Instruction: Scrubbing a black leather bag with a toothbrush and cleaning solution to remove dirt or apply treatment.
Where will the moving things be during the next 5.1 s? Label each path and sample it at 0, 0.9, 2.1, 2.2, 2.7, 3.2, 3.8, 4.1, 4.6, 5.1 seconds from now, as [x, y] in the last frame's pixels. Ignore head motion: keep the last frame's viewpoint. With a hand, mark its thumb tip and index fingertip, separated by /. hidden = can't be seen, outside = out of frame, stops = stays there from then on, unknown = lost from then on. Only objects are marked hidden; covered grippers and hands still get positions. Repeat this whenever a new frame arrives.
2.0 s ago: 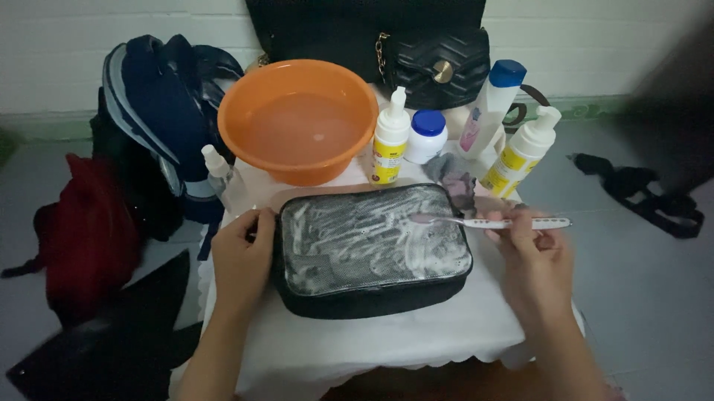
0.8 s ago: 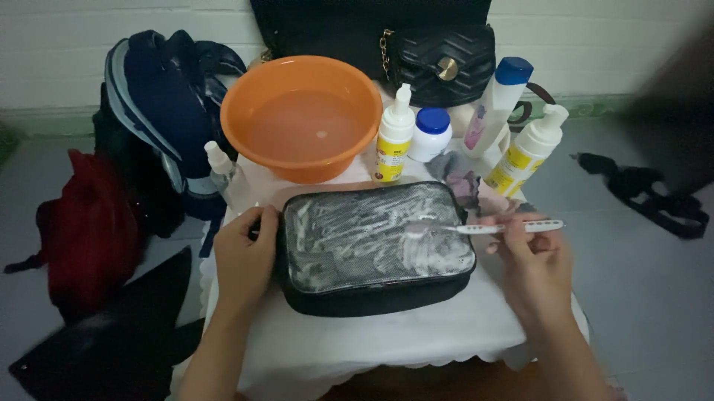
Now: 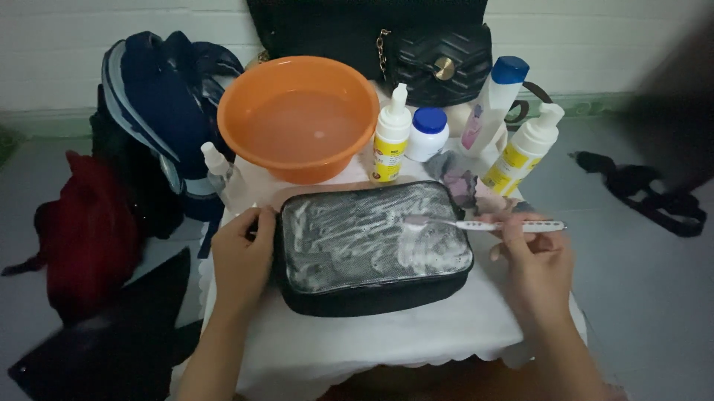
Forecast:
white and pink toothbrush: [484, 226] [493, 222] [467, 249] [467, 236] [480, 240] [468, 229] [457, 242] [480, 225] [465, 238] [484, 247]
right hand: [511, 211]/[502, 218] [508, 216]/[505, 220] [484, 237]/[483, 243] [481, 231]/[483, 237] [498, 231]/[497, 237] [478, 227]/[483, 228] [469, 242]/[470, 239] [493, 225]/[495, 227] [482, 238]/[482, 238] [505, 238]/[500, 241]

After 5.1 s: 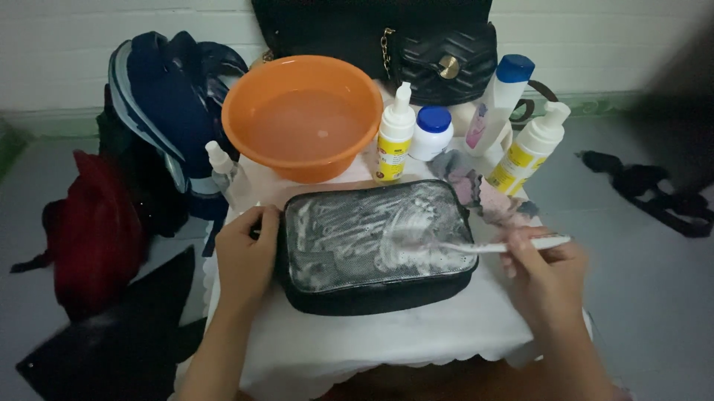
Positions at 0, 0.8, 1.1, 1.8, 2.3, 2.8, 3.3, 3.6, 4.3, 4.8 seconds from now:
white and pink toothbrush: [489, 247] [503, 231] [479, 249] [488, 250] [508, 224] [474, 233] [487, 248] [467, 239] [496, 244] [517, 224]
left hand: [275, 208]/[288, 211] [275, 209]/[290, 216] [275, 208]/[289, 224] [276, 209]/[288, 226] [275, 209]/[288, 212] [276, 209]/[288, 230] [276, 208]/[292, 221] [275, 209]/[287, 213] [276, 209]/[289, 215] [275, 210]/[291, 223]
right hand: [510, 238]/[505, 241] [530, 225]/[522, 227] [498, 236]/[496, 245] [514, 231]/[506, 236] [530, 220]/[522, 226] [491, 235]/[485, 249] [513, 240]/[506, 247] [486, 233]/[478, 248] [523, 226]/[507, 240] [541, 219]/[526, 224]

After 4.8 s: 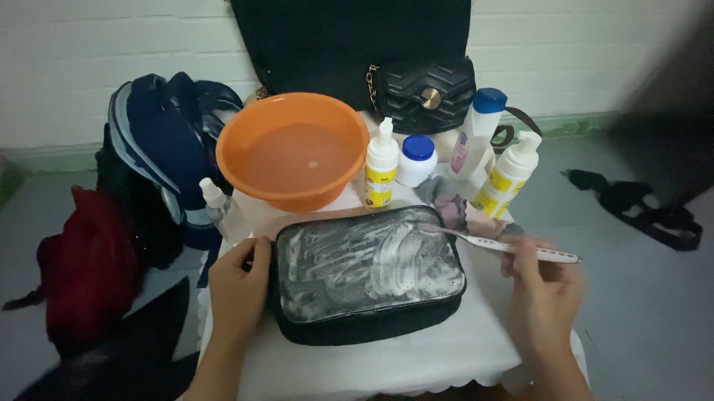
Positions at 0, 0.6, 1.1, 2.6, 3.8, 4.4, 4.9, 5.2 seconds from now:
white and pink toothbrush: [500, 245] [469, 253] [483, 270] [475, 253] [446, 280] [502, 245] [482, 247] [500, 233]
right hand: [522, 240]/[509, 245] [488, 249]/[486, 251] [509, 251]/[494, 264] [493, 253]/[488, 247] [464, 276]/[462, 270] [534, 241]/[519, 246] [506, 241]/[497, 244] [520, 238]/[507, 236]

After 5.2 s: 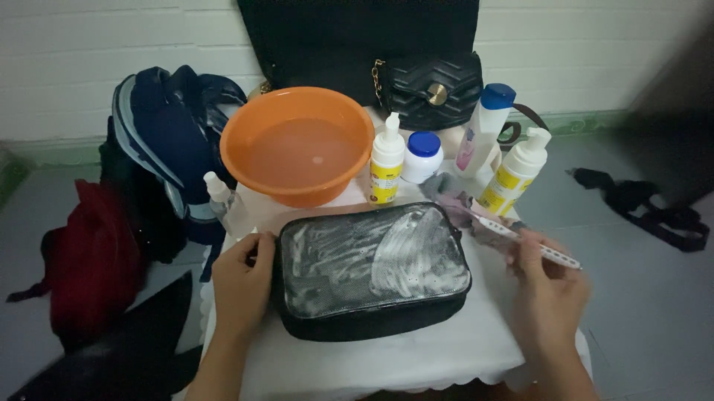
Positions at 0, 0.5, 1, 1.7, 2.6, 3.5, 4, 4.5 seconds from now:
white and pink toothbrush: [507, 232] [476, 244] [509, 244] [512, 234] [514, 240] [527, 240] [522, 259] [526, 246]
right hand: [527, 237]/[514, 235] [492, 247]/[486, 245] [537, 241]/[523, 250] [534, 236]/[519, 242] [542, 237]/[521, 244] [555, 236]/[535, 239] [570, 239]/[541, 253] [568, 236]/[543, 255]

